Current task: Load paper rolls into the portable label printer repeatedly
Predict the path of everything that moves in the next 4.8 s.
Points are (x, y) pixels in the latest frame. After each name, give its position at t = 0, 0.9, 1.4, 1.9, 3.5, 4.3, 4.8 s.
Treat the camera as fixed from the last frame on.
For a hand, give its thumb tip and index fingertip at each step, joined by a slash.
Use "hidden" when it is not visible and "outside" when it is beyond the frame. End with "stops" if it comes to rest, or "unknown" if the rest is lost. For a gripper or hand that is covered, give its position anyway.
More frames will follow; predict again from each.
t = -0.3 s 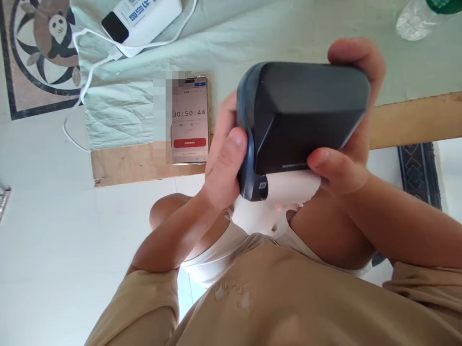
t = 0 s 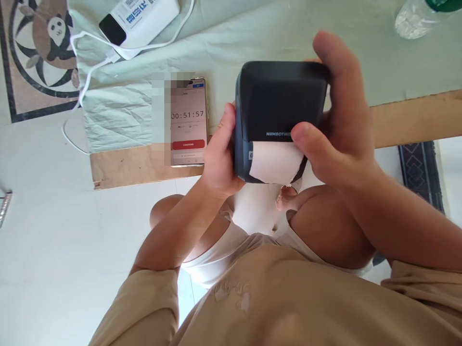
black portable label printer: (278, 120) (287, 126) (286, 129) (269, 114) (275, 113) (277, 110) (279, 112)
thin paper roll with wide black core: (276, 161) (287, 127) (293, 133) hidden hidden hidden (393, 38)
white paper roll with narrow core: hidden hidden hidden (324, 87) hidden (275, 124) (276, 141)
left hand: (230, 100)/(266, 98) (260, 111)/(275, 120) (277, 119)/(284, 108) (232, 98)/(269, 95) (256, 95)/(272, 98) (271, 128)/(262, 90) (283, 129)/(262, 79)
right hand: (292, 136)/(303, 42) (310, 104)/(316, 49) (285, 143)/(283, 119) unknown

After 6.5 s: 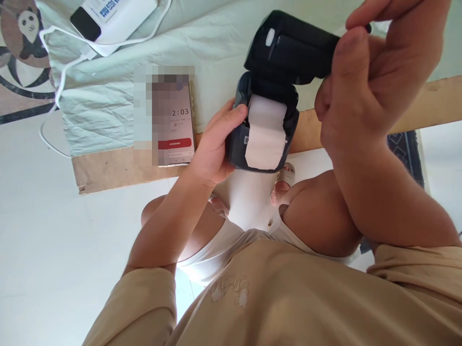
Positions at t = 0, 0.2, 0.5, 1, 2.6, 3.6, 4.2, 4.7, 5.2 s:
black portable label printer: (263, 115) (263, 109) (271, 115) (256, 110) (256, 112) (260, 108) (257, 114) (255, 112) (271, 103)
thin paper roll with wide black core: hidden hidden hidden hidden (386, 24) (260, 123) (256, 151) (253, 146) (268, 112)
white paper roll with narrow core: (266, 117) (265, 114) (275, 121) (366, 39) (298, 78) stops
left hand: (244, 98)/(261, 106) (245, 102)/(261, 104) (258, 113)/(267, 97) (227, 96)/(249, 102) (230, 96)/(256, 94) (258, 127)/(249, 99) (245, 114)/(250, 95) (220, 90)/(255, 92) (235, 93)/(260, 97)
right hand: (352, 20)/(333, 45) (311, 67)/(301, 71) (273, 133)/(268, 102) (373, 16)/(317, 46) (360, 46)/(306, 20) (319, 48)/outside (262, 132)/(260, 72) (272, 127)/(266, 77) (338, 46)/(331, 40)

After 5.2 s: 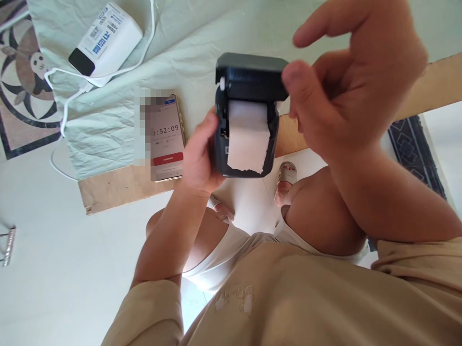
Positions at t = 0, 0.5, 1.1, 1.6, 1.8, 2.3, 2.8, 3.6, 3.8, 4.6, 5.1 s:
black portable label printer: (248, 115) (253, 117) (247, 122) (234, 119) (233, 119) (236, 120) (236, 121) (243, 124) (241, 120) (244, 126) (238, 126)
thin paper roll with wide black core: (248, 123) (253, 122) (287, 82) (349, 26) (316, 51) (313, 55) stops
white paper roll with narrow core: (275, 86) (275, 86) (275, 86) (275, 86) (275, 86) (277, 90) (268, 95) (249, 108) (243, 119) (249, 157) (243, 163)
left hand: (215, 108)/(240, 109) (232, 119)/(244, 106) (224, 114)/(239, 113) (200, 111)/(226, 108) (198, 111)/(226, 109) (202, 111)/(227, 112) (200, 112)/(222, 109) (235, 127)/(231, 101) (228, 122)/(227, 103) (248, 151)/(218, 85) (228, 122)/(232, 104)
right hand: (293, 61)/(291, 54) (261, 132)/(257, 110) (294, 102)/(284, 71) (316, 53)/(323, 30) (309, 72)/(323, 22) (271, 104)/(258, 80) unknown

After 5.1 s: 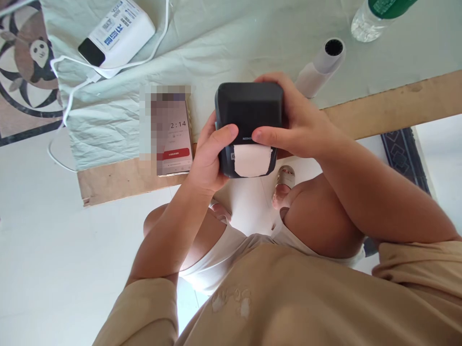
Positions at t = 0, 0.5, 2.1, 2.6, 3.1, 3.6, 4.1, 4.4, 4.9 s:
black portable label printer: (248, 125) (249, 126) (256, 118) (250, 123) (253, 120) stops
thin paper roll with wide black core: (325, 63) (325, 63) (325, 63) (325, 63) (327, 57) (321, 49) (314, 69) hidden (258, 114)
white paper roll with narrow core: (252, 160) (252, 156) (301, 88) hidden hidden hidden (369, 42) stops
left hand: (240, 119)/(244, 103) (215, 105)/(241, 106) (234, 109)/(245, 100) (227, 110)/(241, 100) (229, 107)/(244, 105) stops
right hand: (251, 136)/(249, 92) (261, 130)/(257, 81) (301, 114)/(297, 55) unknown

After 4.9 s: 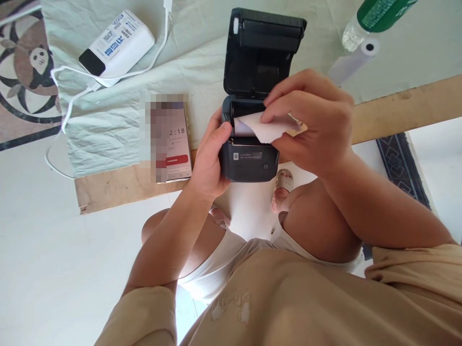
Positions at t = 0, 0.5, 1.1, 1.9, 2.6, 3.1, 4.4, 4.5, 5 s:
thin paper roll with wide black core: (256, 125) (256, 140) (253, 166) (247, 161) (259, 135) (327, 66) (292, 92) stops
white paper roll with narrow core: (355, 61) (355, 61) (355, 61) (355, 61) (355, 61) hidden (365, 47) (380, 35) (253, 119)
left hand: (231, 116)/(242, 113) (252, 144)/(242, 115) (242, 133)/(237, 115) (216, 115)/(237, 116) (239, 122)/(254, 117) (226, 117)/(245, 118) (217, 114)/(245, 116) (222, 114)/(246, 116) (244, 129)/(244, 113)
right hand: (280, 126)/(266, 130) (306, 70)/(319, 8) (254, 138)/(251, 94) unknown

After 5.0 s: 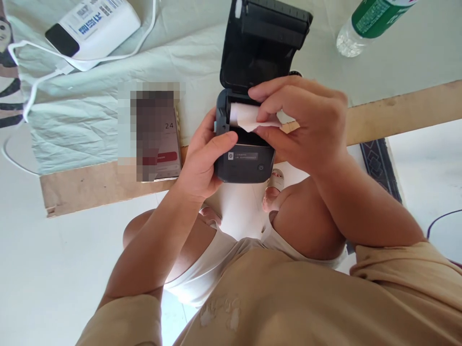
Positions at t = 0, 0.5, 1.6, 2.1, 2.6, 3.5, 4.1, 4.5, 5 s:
thin paper roll with wide black core: (295, 75) (295, 75) (295, 75) (295, 75) (295, 75) (295, 75) (285, 90) (302, 82) (268, 103)
white paper roll with narrow core: (249, 115) (250, 140) (243, 164) (243, 160) (253, 130) (307, 88) (348, 58) stops
left hand: (239, 125)/(239, 108) (246, 145)/(239, 115) (234, 128)/(232, 104) (209, 110)/(229, 113) (228, 111)/(247, 111) (212, 107)/(232, 105) (210, 107)/(232, 105) (210, 108)/(231, 104) (236, 121)/(232, 99)
right hand: (260, 122)/(264, 125) (302, 84)/(304, 11) (246, 139)/(245, 89) (255, 150)/(254, 98) (306, 82)/(301, 93) unknown

